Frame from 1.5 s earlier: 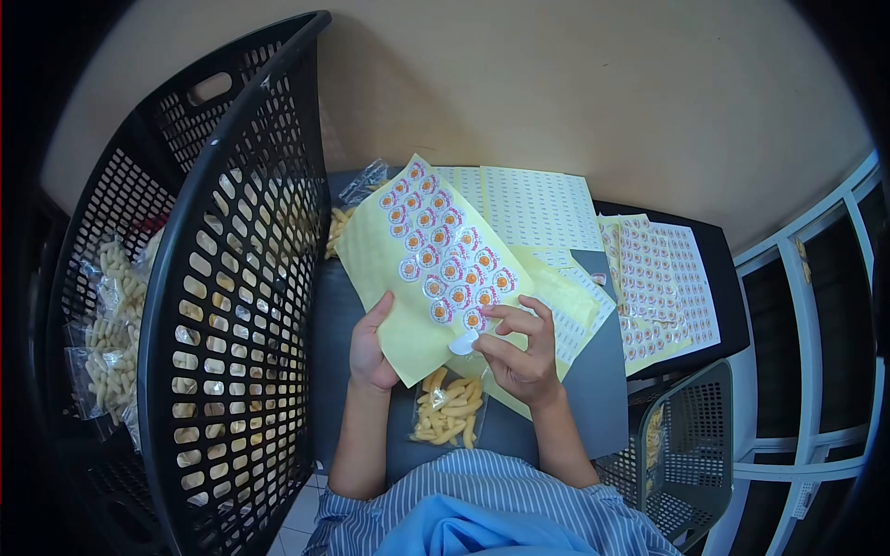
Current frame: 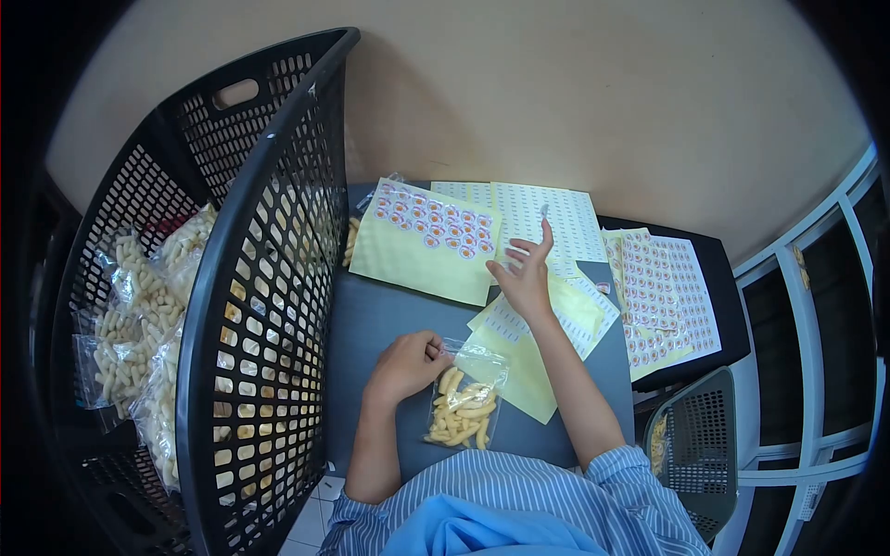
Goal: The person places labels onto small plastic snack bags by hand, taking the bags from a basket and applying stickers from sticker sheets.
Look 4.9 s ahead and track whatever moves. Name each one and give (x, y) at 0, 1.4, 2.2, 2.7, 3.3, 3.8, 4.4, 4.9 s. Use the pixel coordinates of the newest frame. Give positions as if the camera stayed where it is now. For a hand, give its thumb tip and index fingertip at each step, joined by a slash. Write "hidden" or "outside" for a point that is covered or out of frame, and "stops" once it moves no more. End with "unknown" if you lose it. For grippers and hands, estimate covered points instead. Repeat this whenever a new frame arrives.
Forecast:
clear bag of yellow snack sticks: (464, 399) (498, 342) (498, 358) (498, 340) (495, 308) (490, 317) stops
round pink and orange sticker: (544, 211) (506, 337) (506, 344) (501, 336) (490, 319) stops
left hand: (451, 356)/(434, 352) (489, 355)/(487, 317) (489, 365)/(493, 330) (491, 361)/(490, 317) (487, 339)/(474, 296) (476, 319)/(472, 302) stops
right hand: (493, 261)/(547, 222) (518, 329)/(522, 324) (512, 330)/(513, 325) (509, 331)/(510, 323) (490, 334)/(526, 280) (489, 329)/(503, 299) stops

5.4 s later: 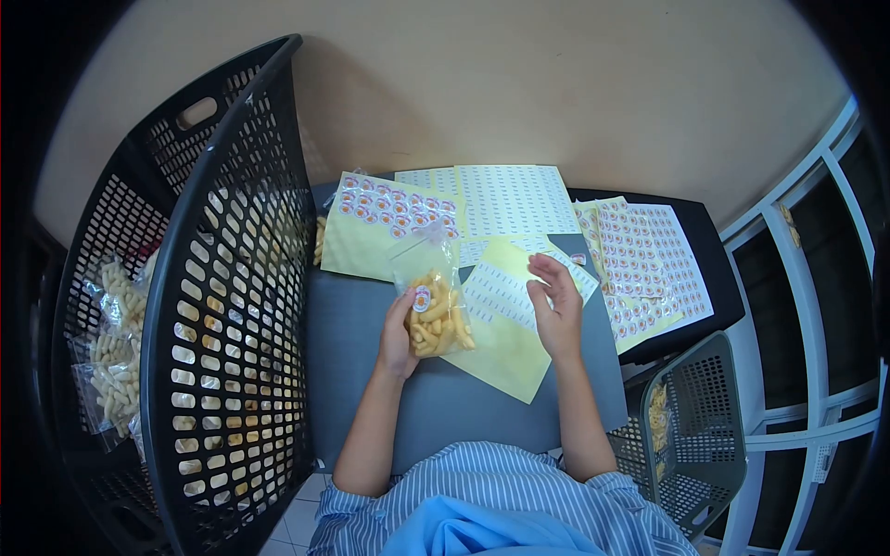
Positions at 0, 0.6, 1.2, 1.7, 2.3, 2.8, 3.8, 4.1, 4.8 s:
clear bag of yellow snack sticks: (432, 299) (440, 305) (442, 306) (446, 307) (450, 309) (457, 310) (449, 291) stops
round pink and orange sticker: (421, 299) (427, 302) (430, 303) (433, 304) (436, 304) (460, 317) hidden hidden hidden
small white printed label: hidden hidden hidden hidden (497, 305) (487, 291) (427, 286) (426, 285) (434, 285)
left hand: (409, 288)/(429, 281) (417, 292)/(443, 288) (421, 293)/(445, 289) unknown
right hand: (529, 284)/(536, 259) (492, 324)/(497, 306) (494, 322)/(497, 313) (495, 319)/(496, 308) (498, 313)/(499, 310) (487, 300)/(495, 277) (439, 289)/(439, 284) (435, 289)/(439, 284) (438, 284)/(462, 264)

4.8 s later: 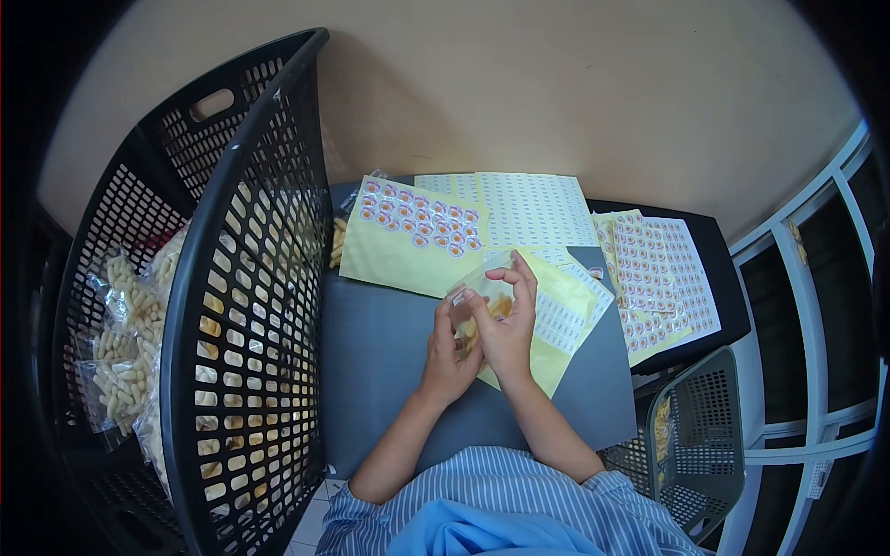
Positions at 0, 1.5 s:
left hand: (484, 335)/(458, 292) (486, 388)/(485, 351)
right hand: (464, 297)/(489, 277) (691, 424)/(695, 428)

